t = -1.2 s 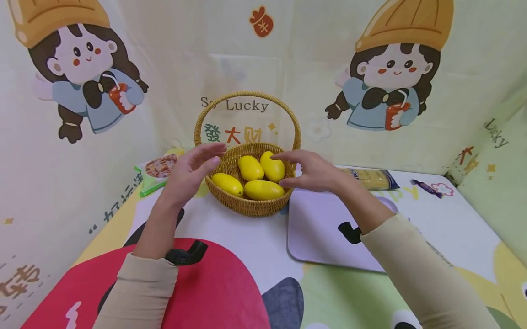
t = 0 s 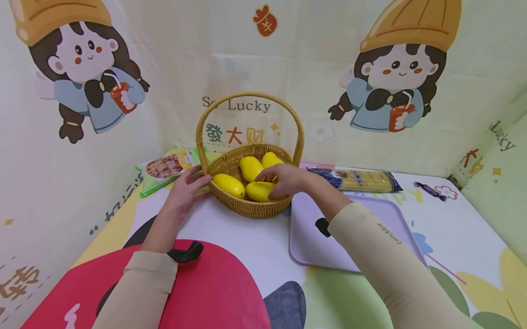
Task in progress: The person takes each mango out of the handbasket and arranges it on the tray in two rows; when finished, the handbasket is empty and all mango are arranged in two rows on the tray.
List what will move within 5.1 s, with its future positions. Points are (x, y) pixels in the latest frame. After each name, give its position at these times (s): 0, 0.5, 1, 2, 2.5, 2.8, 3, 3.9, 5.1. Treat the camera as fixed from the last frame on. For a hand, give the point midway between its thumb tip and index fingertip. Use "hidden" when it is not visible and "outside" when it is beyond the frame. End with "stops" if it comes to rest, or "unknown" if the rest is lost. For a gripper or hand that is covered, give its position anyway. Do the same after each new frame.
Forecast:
yellow mango: (263, 191) (262, 191) (263, 189) (273, 175) (299, 168) (313, 168) (317, 172) (319, 202) (311, 208)
right hand: (261, 191) (261, 192) (260, 190) (268, 173) (296, 163) (309, 163) (314, 167) (313, 199) (302, 206)

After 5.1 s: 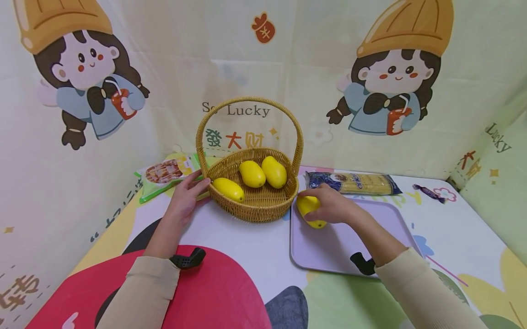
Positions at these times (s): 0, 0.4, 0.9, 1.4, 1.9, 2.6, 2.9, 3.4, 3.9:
right hand: (302, 209) (301, 207) (303, 194) (286, 167) (268, 164) (261, 163) (263, 166) (264, 174) (263, 171)

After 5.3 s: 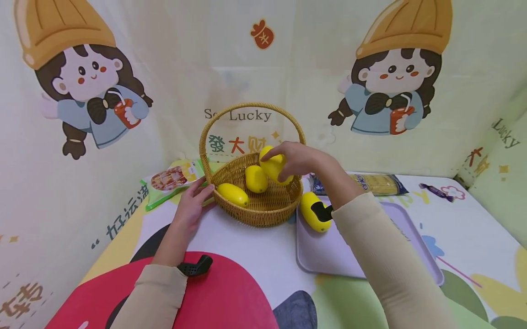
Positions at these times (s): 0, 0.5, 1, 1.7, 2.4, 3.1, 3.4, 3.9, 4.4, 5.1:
yellow mango: (275, 165) (285, 172) (306, 180) (340, 185) (381, 199) (390, 215) (388, 214) (389, 213) (388, 213) (376, 206)
right hand: (271, 171) (282, 179) (303, 188) (340, 194) (382, 208) (392, 220) (390, 219) (391, 217) (390, 214) (371, 186)

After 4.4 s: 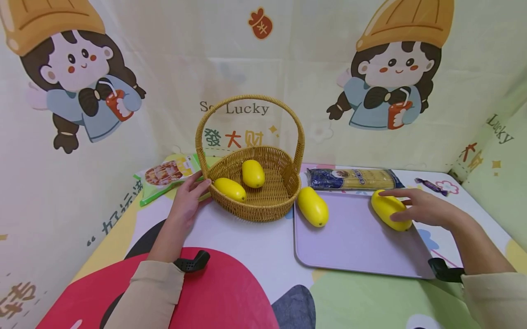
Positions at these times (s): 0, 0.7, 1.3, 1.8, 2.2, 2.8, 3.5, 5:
right hand: (387, 209) (369, 182) (333, 167) (305, 159) (285, 160) (263, 162) (248, 167) (248, 177)

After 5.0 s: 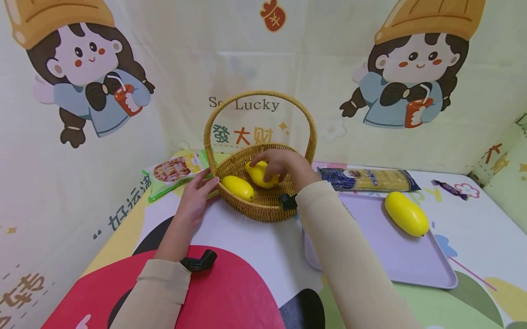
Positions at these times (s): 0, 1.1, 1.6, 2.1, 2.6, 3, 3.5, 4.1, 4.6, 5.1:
yellow mango: (263, 174) (268, 163) (282, 166) (308, 178) (324, 203) (331, 230) (327, 246) stops
right hand: (257, 175) (262, 164) (276, 166) (304, 179) (321, 205) (325, 236) (322, 251) (322, 251) (328, 235) (309, 202)

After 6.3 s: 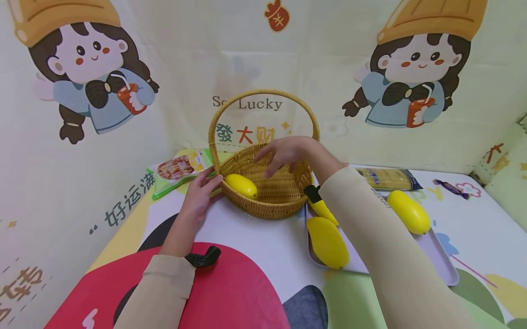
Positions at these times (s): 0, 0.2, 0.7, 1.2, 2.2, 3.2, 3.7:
yellow mango: (240, 186) (240, 186) (240, 186) (245, 189) (260, 173) (299, 181) (333, 190)
right hand: (257, 170) (252, 172) (241, 180) (240, 187) (256, 171) (299, 179) (337, 189)

